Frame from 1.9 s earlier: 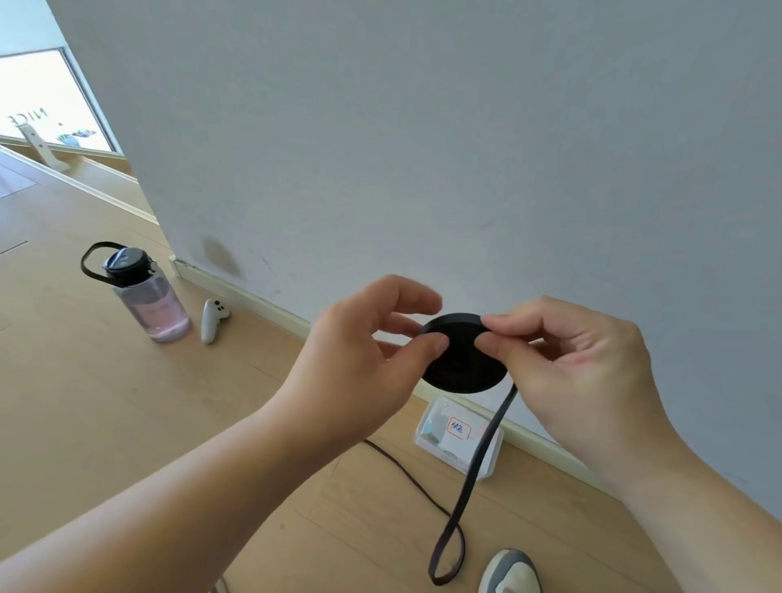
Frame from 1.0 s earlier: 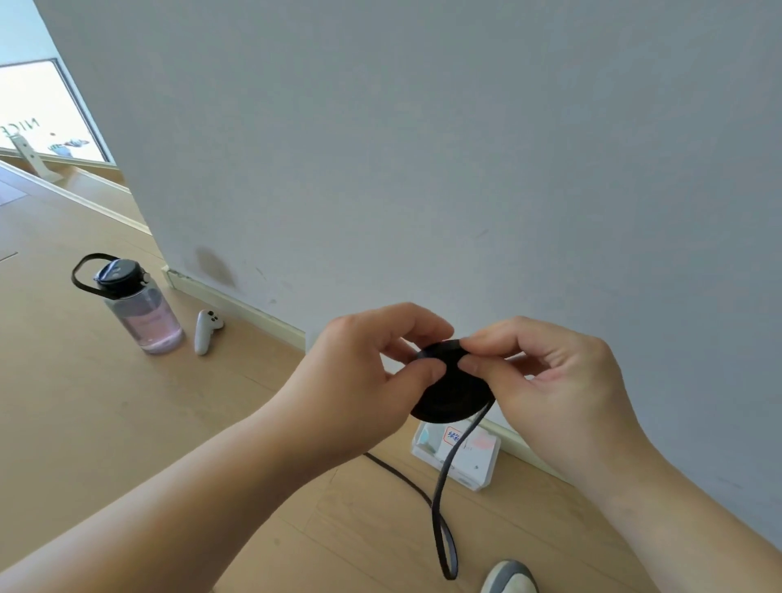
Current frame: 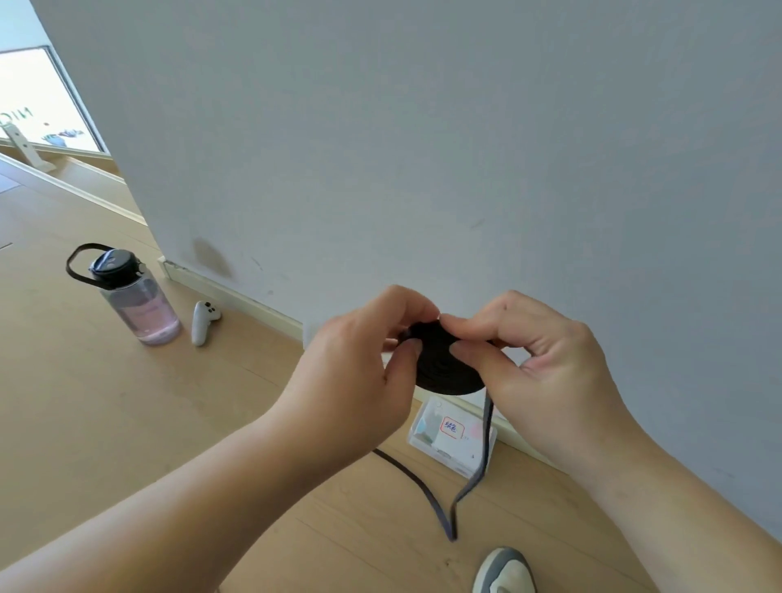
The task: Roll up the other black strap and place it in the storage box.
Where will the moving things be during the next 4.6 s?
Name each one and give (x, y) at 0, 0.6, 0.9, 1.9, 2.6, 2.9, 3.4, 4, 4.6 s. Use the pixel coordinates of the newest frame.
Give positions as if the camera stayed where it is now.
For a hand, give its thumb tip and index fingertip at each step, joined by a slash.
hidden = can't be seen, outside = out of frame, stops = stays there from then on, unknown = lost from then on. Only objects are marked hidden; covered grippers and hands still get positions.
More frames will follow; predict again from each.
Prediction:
black coiled strap: (445, 359) (446, 341) (448, 381) (441, 325) (436, 332) (439, 361) (445, 340) (437, 360) (439, 361)
left hand: (411, 342)/(431, 317) (412, 326)/(427, 307) (420, 359)/(454, 319) (401, 317)/(410, 288) (397, 316)/(416, 277) (420, 348)/(440, 305) (416, 324)/(417, 307) (397, 325)/(427, 303) (405, 338)/(437, 312)
right hand: (457, 346)/(441, 327) (474, 328)/(480, 303) (464, 352)/(449, 345) (480, 321)/(489, 293) (479, 323)/(476, 300) (479, 340)/(454, 330) (486, 325)/(484, 308) (468, 338)/(457, 311) (464, 338)/(459, 314)

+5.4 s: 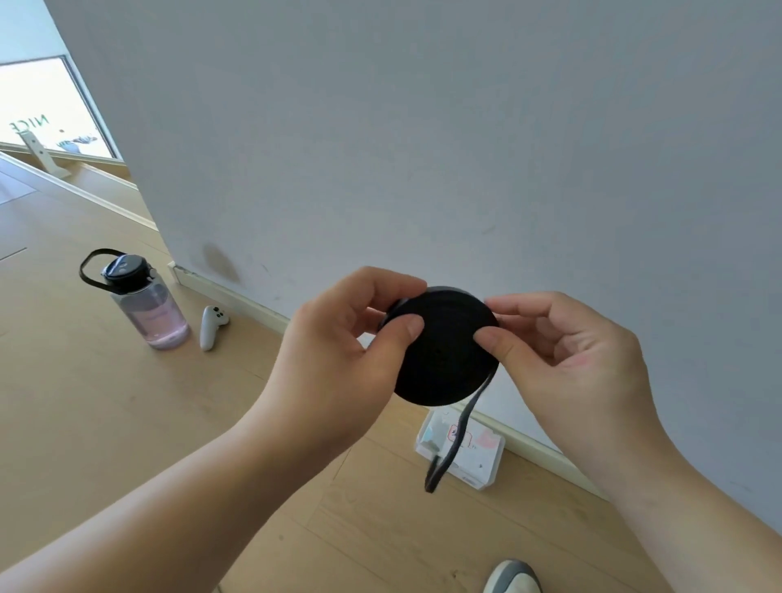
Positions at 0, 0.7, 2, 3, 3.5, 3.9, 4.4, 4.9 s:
black coiled strap: (441, 346) (442, 342) (447, 357) (447, 373) (464, 376) (446, 348) (452, 374) (426, 366)
left hand: (412, 323)/(429, 299) (412, 323)/(418, 300) (421, 333)/(423, 298) (404, 337)/(438, 313) (444, 347)/(460, 312) (413, 317)/(431, 288) (412, 338)/(439, 311) (389, 327)/(384, 313)
right hand: (481, 334)/(486, 312) (484, 333)/(481, 309) (487, 341)/(481, 325) (468, 343)/(475, 327) (484, 339)/(473, 331) (494, 330)/(493, 310) (482, 335)/(490, 329) (460, 328)/(438, 309)

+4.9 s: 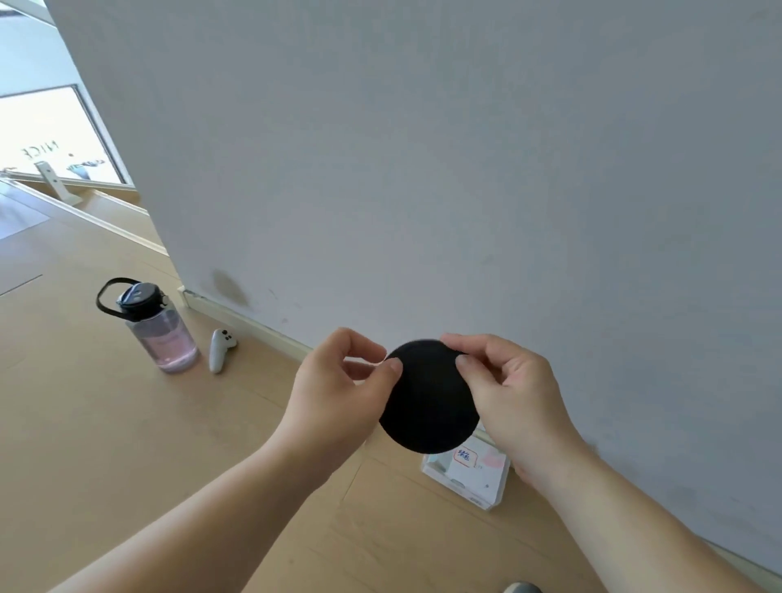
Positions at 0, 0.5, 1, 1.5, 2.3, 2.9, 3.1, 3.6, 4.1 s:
black coiled strap: (429, 396) (338, 391) (338, 405) (339, 406) (336, 426) stops
left hand: (394, 359)/(388, 347) (316, 353)/(330, 343) (297, 401)/(308, 390) (309, 419)/(314, 402) (318, 411)/(323, 404) (323, 420)/(328, 409) (317, 415)/(323, 406) (337, 444)/(327, 446) (338, 447)/(328, 441)
right hand: (460, 358)/(438, 342) (348, 353)/(350, 349) (348, 388)/(347, 386) (354, 389)/(353, 386) (347, 410)/(346, 407) (350, 424)/(351, 418) (351, 408)/(349, 402) (354, 419)/(353, 415) (349, 420)/(351, 415)

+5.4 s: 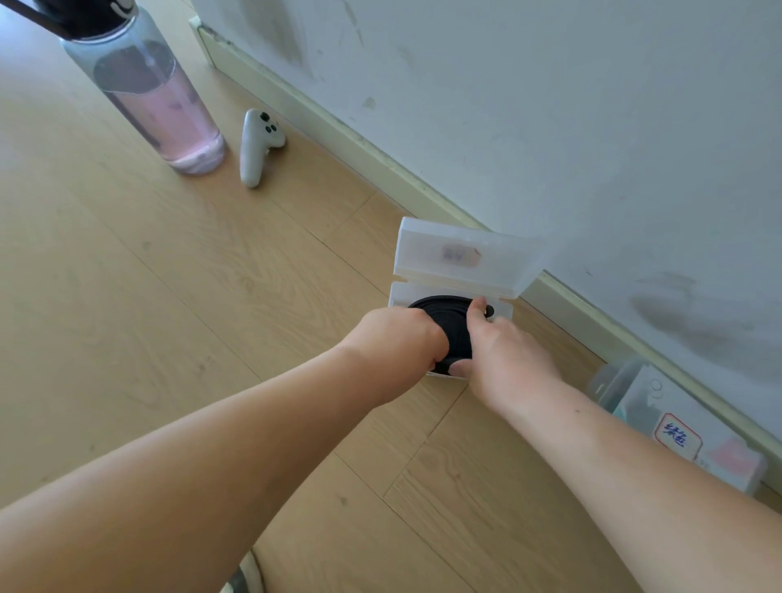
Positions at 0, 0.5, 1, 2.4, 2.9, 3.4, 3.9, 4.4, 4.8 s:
black coiled strap: (450, 328) (448, 332) (447, 333) (447, 337) (444, 331) (419, 306) (424, 300) (429, 325) (437, 324)
left hand: (418, 345)/(419, 361) (400, 351)/(422, 365) (414, 345)/(444, 349) (415, 347)/(428, 291) (431, 323)/(423, 282) (399, 317)/(403, 290) (394, 317)/(401, 297) (405, 341)/(416, 317) (408, 319)/(408, 297)
right hand: (453, 363)/(478, 294) (452, 362)/(477, 300) (458, 338)/(470, 307) (468, 318)/(472, 304) (464, 319)/(461, 300) (440, 299)/(442, 289) (463, 284)/(451, 274) (463, 288)/(442, 295) (435, 292)/(432, 273)

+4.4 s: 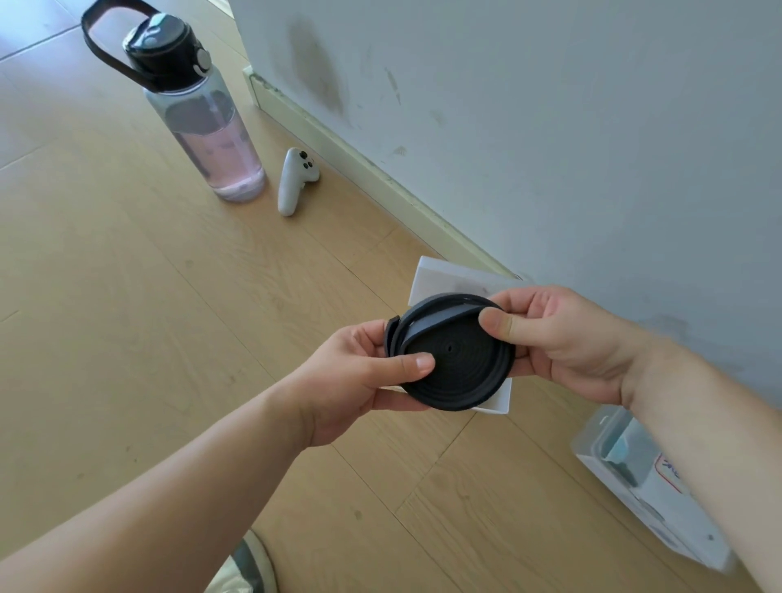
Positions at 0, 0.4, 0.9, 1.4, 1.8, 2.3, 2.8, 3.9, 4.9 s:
black coiled strap: (451, 351) (458, 351) (462, 333) (462, 346) (456, 346) (439, 356) (437, 349) (429, 352) (428, 304)
left hand: (430, 364)/(438, 343) (433, 345)/(433, 326) (429, 356)/(420, 334) (407, 355)/(431, 341) (428, 348)/(423, 334) (412, 363)/(420, 350) (417, 348)/(420, 327) (391, 341)/(405, 331) (391, 291)/(403, 281)
right hand: (483, 320)/(463, 325) (458, 322)/(456, 306) (477, 319)/(469, 307) (480, 330)/(466, 326) (473, 330)/(466, 321) (489, 363)/(484, 352) (452, 344)/(435, 327) (467, 378)/(477, 358) (444, 356)/(435, 326)

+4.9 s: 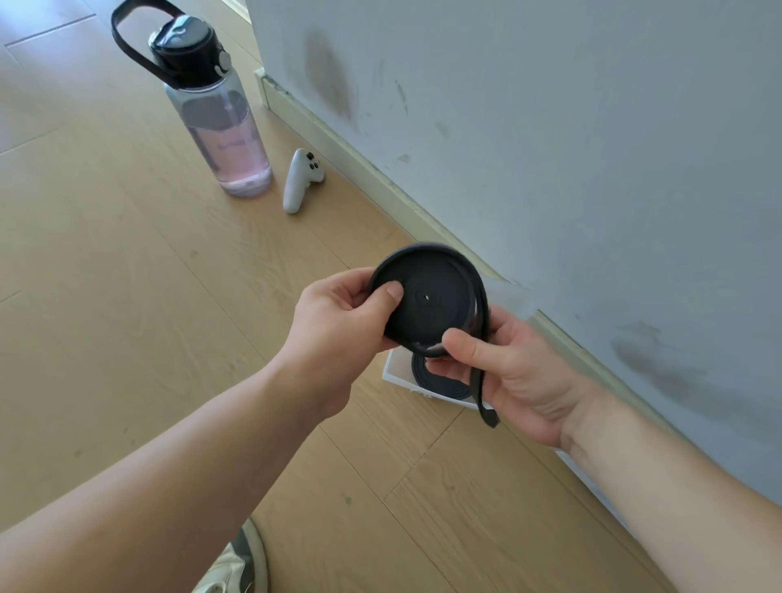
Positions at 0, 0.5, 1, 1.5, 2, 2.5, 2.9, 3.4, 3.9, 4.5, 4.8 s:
black coiled strap: (428, 300) (432, 286) (430, 300) (427, 297) (437, 318) (428, 343) (429, 344) (421, 356) (426, 350) (441, 345) (456, 360)
left hand: (394, 286)/(406, 278) (399, 294)/(406, 292) (396, 306)/(404, 304) (397, 305)/(404, 303) (402, 315)/(409, 309) (407, 326)/(414, 327) (409, 327)/(409, 327) (407, 343)/(414, 334) (412, 336)/(419, 328) (404, 340)/(414, 328) (430, 344)/(438, 334)
right hand: (441, 347)/(432, 321) (462, 320)/(447, 309) (455, 341)/(456, 331) (452, 331)/(459, 302) (478, 309)/(468, 296) (443, 364)/(446, 281) (477, 322)/(462, 319) (471, 337)/(455, 318) (462, 343)/(449, 323) (470, 350)/(452, 324) (436, 333)/(427, 322)

